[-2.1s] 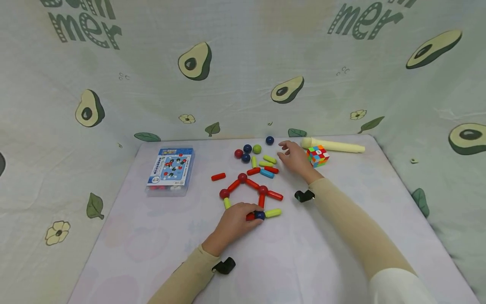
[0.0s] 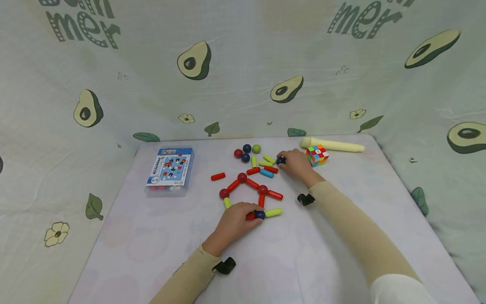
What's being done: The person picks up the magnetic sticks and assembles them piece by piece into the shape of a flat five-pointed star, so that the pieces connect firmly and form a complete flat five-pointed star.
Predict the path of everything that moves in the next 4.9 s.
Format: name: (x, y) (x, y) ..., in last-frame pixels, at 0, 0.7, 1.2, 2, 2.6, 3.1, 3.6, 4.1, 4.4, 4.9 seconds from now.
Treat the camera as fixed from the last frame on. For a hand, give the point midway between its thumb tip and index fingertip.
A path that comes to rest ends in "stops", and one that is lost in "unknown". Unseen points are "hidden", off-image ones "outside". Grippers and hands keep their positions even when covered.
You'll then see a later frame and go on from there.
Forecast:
dark blue magnetic ball: (281, 160) (289, 181) (290, 195) (286, 207) (286, 206) stops
left hand: (264, 218) (264, 218) (264, 219) (265, 218) (274, 195) (277, 196) (276, 196) (275, 197) (275, 197) (270, 193)
right hand: (281, 163) (289, 183) (291, 198) (287, 210) (287, 209) stops

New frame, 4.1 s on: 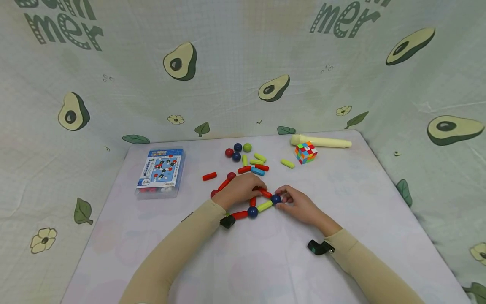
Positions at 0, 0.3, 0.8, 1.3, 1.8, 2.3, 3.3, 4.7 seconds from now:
dark blue magnetic ball: (276, 199) (276, 199) (276, 200) (276, 206) (269, 214) (262, 221) (260, 230) (255, 237)
light blue magnetic stick: (257, 171) (257, 171) (257, 171) (257, 171) (257, 171) (257, 171) (261, 175) (265, 202)
left hand: (266, 194) (265, 194) (261, 191) (258, 197) (254, 197) (255, 198) (257, 203) (258, 209)
right hand: (278, 201) (277, 201) (277, 203) (277, 209) (270, 217) (269, 202) (265, 177) (267, 205)

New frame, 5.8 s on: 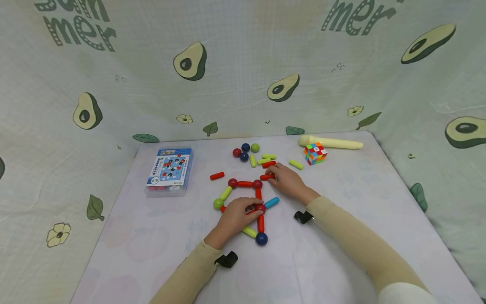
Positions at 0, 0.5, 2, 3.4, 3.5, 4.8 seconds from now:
red magnetic stick: (267, 177) (272, 186) (270, 189) (269, 189) (269, 188) (262, 186)
dark blue magnetic ball: (245, 157) (245, 157) (245, 157) (245, 157) (245, 157) (244, 167)
right hand: (269, 179) (276, 190) (278, 203) (269, 173) (267, 171) (244, 168)

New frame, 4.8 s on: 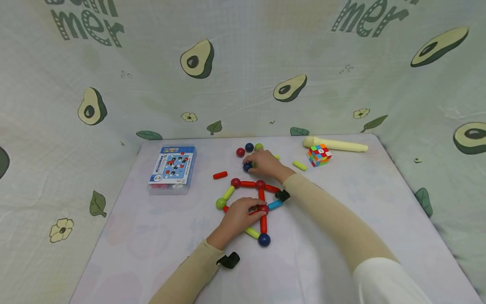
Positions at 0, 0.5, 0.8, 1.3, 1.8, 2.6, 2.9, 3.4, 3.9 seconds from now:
dark blue magnetic ball: (248, 167) (261, 174) (272, 178) (285, 186) (288, 191) stops
left hand: (268, 212) (268, 212) (268, 212) (266, 200) (273, 191) (275, 191) (276, 193) (281, 206) (279, 206)
right hand: (247, 168) (261, 177) (272, 180) (287, 187) (289, 192) stops

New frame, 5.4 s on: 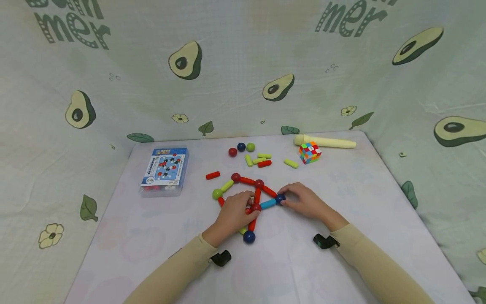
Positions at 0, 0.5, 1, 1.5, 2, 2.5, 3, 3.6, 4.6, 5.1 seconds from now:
dark blue magnetic ball: (249, 237) (228, 231) (214, 224) (213, 223) (211, 222) stops
light blue magnetic stick: (268, 203) (262, 212) (255, 220) (255, 224) (253, 223) stops
red magnetic stick: (270, 192) (271, 202) (263, 211) (264, 215) (262, 214) (261, 216) stops
dark blue magnetic ball: (280, 199) (276, 216) (264, 225) (263, 229) (261, 228) (260, 230) stops
lime green magnetic stick: (292, 164) (292, 164) (292, 164) (291, 164) (290, 169) (282, 194) (274, 199) stops
left hand: (258, 207) (252, 206) (263, 199) (267, 202) (266, 201) (265, 203) stops
right hand: (282, 201) (280, 219) (273, 220) (294, 172) (293, 171) (283, 198) (275, 203) (275, 202) (271, 168) (268, 170)

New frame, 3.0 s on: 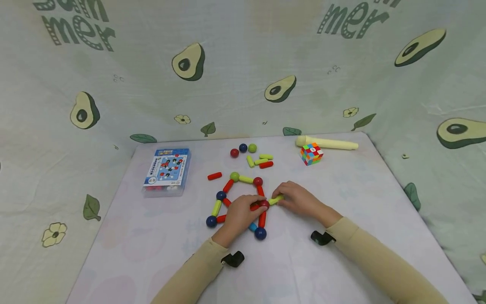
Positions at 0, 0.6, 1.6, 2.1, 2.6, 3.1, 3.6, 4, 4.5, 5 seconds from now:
red magnetic stick: (266, 165) (266, 165) (266, 165) (265, 169) (270, 174) (275, 182) (269, 183) stops
right hand: (277, 204) (276, 203) (273, 169) (270, 171) (273, 177) (277, 185) (272, 186) (273, 187) (273, 187) (273, 175)

